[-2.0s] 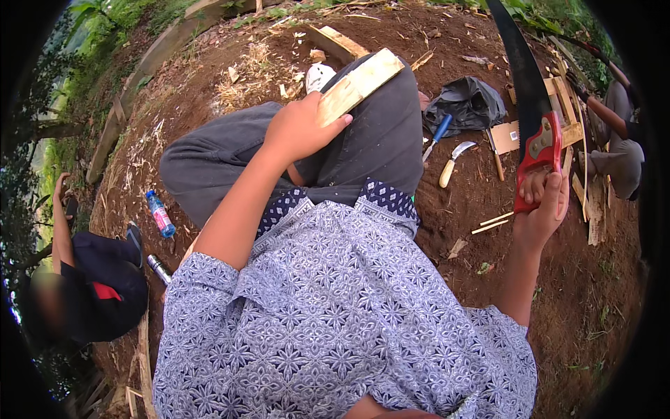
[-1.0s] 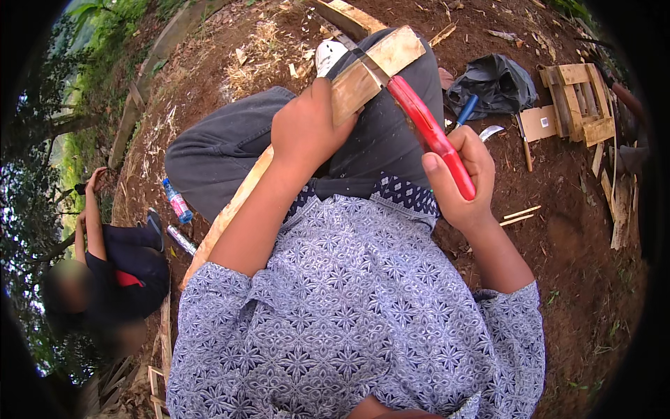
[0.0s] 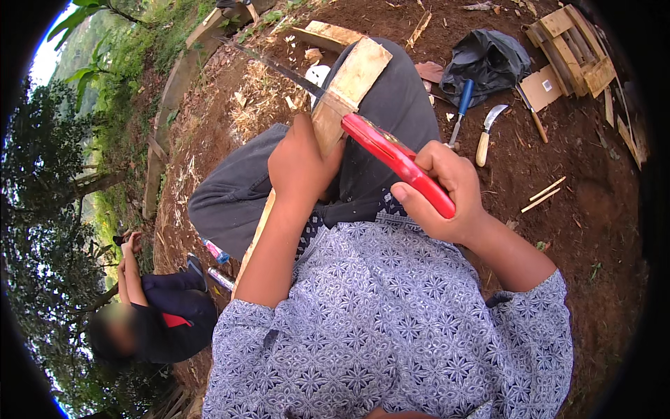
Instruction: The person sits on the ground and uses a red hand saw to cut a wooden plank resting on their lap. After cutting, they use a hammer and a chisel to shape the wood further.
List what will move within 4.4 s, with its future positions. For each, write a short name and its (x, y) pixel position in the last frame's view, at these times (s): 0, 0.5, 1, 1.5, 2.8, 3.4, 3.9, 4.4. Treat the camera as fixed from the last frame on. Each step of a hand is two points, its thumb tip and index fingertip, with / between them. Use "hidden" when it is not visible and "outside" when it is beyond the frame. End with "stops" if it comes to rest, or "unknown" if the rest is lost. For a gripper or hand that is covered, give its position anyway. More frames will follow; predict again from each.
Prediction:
red-handled hand saw: (351, 124) (357, 121) (358, 122) (359, 123) (374, 131) (421, 153) (462, 189) (455, 161)
long tapered wooden plank: (327, 126) (331, 122) (331, 123) (331, 123) (339, 119) (338, 124) (333, 125) (332, 124)
left hand: (340, 134)/(311, 130) (339, 138)/(312, 91) (339, 139)/(311, 91) (339, 138)/(311, 91) (341, 141)/(322, 91) (348, 139)/(322, 87) (346, 134)/(320, 83) (343, 134)/(313, 81)
right hand: (394, 190)/(417, 182) (400, 192)/(423, 183) (401, 195)/(427, 186) (402, 195)/(427, 185) (414, 195)/(430, 192) (443, 218)/(460, 213) (476, 256)/(487, 243) (487, 229)/(493, 226)

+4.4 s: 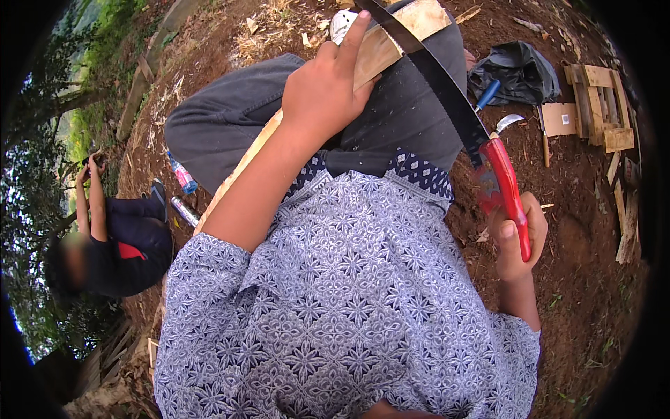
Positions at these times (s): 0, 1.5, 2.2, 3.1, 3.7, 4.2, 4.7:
red-handled hand saw: (486, 147) (486, 159) (464, 171) (433, 111) (445, 124) (449, 146) (467, 182)
left hand: (372, 80)/(365, 15) (371, 80)/(368, 19) (368, 80)/(354, 31) (367, 82)/(361, 35) stops
right hand: (502, 223)/(501, 222) (495, 240)/(498, 236) (470, 250)/(487, 240) (454, 200)/(471, 197) (460, 215)/(480, 209) (461, 232)/(478, 221) (470, 259)/(488, 251)

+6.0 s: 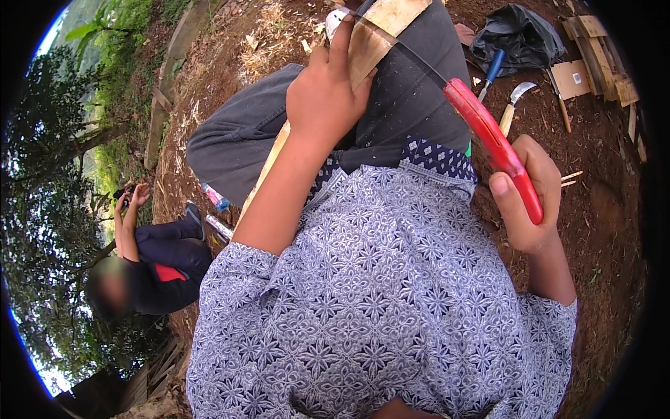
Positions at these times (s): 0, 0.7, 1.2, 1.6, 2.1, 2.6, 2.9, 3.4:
red-handled hand saw: (453, 89) (502, 147) (387, 30) (463, 115) (424, 85) (452, 67) (432, 68) (433, 67)
long tapered wooden plank: (361, 61) (359, 58) (355, 59) (357, 63) (347, 60) (352, 59) stops
left hand: (369, 75)/(343, 22) (370, 74)/(336, 20) (371, 75)/(329, 44) (370, 80)/(330, 55) (359, 74)/(322, 53) (363, 77)/(325, 56) stops
right hand: (489, 177)/(506, 179) (519, 225)/(531, 220) (438, 96)/(463, 111) (489, 197)/(507, 197) (466, 175)/(485, 172) (497, 160)/(512, 165) (479, 154)/(494, 161) (477, 153)/(493, 158)

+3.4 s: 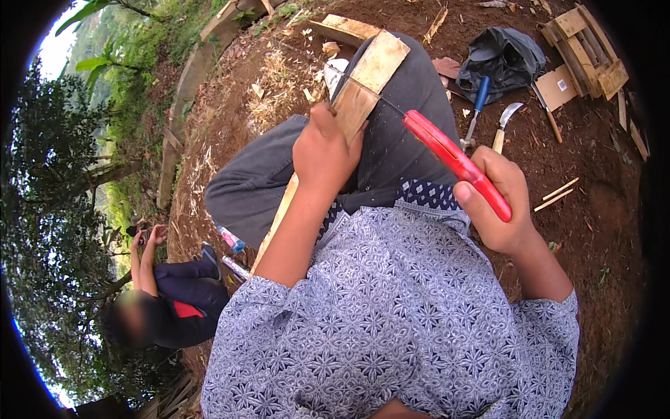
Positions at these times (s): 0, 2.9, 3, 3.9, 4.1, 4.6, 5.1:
red-handled hand saw: (411, 118) (443, 79) (442, 79) (374, 92) (367, 94) (365, 96) (373, 95)
long tapered wooden plank: (351, 113) (327, 150) (328, 151) (325, 149) (292, 179) (296, 178) (229, 233)
left hand: (363, 125)/(328, 110) (343, 162)/(310, 122) (343, 161)/(313, 123) (338, 151)/(316, 132) (343, 102)/(335, 118) (347, 102)/(336, 112) (246, 315)/(229, 240)
right hand: (455, 188)/(472, 189) (508, 130)/(495, 131) (509, 130)/(495, 131) (425, 143)/(432, 158) (416, 146)/(424, 161) (406, 153)/(422, 170) (428, 141)/(427, 150)

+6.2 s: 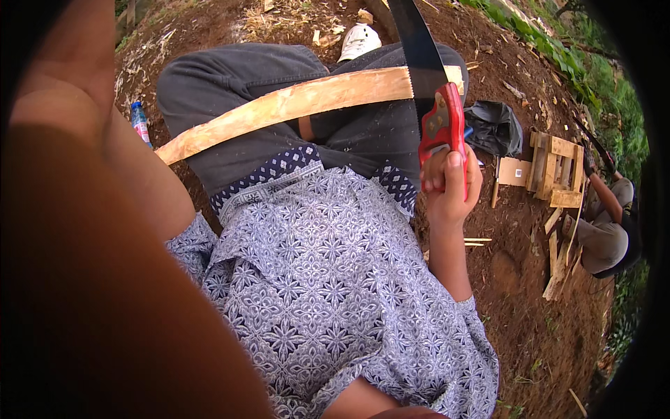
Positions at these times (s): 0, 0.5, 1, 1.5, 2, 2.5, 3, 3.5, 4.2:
red-handled hand saw: (437, 92) (440, 86) (441, 93) (438, 92) (430, 128) (452, 197) (441, 104) (446, 80) (430, 62)
long tapered wooden plank: (299, 101) (299, 101) (326, 121) (332, 125) (344, 119) (360, 114) (323, 104) (321, 63) (318, 65)
left hand: (236, 402)/(621, 258) (384, 59)/(369, 34) (391, 81)/(360, 80) (387, 75)/(356, 77) (380, 69)/(353, 76) (377, 68)/(349, 77) (367, 50)/(343, 58) (365, 35)/(339, 42) (370, 37)/(342, 44)
right hand: (454, 151)/(439, 151) (464, 153)/(446, 161) (442, 156)/(430, 169) (435, 153)/(424, 169) (421, 191)/(420, 205) (457, 266)/(440, 258) (441, 176)/(434, 187) (447, 148)/(432, 158) (425, 114)/(416, 137)

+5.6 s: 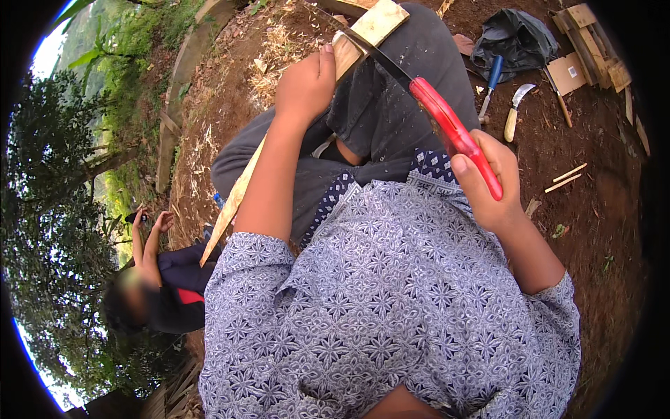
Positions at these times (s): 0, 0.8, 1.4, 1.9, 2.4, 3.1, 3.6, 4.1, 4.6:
red-handled hand saw: (417, 86) (380, 45) (382, 45) (510, 193) (459, 115) (384, 40) (460, 131) (368, 37) (500, 156)
long tapered wooden plank: (259, 154) (259, 150) (263, 141) (242, 177) (253, 157) (253, 161) (262, 149) (262, 146) (255, 160)
right hand: (454, 159)/(468, 173) (413, 101)/(428, 124) (423, 109)/(436, 123) (530, 255)/(520, 241) (498, 192)/(487, 187) (430, 94)/(437, 110) (481, 198)/(490, 197) (408, 91)/(420, 107) (535, 224)/(515, 208)

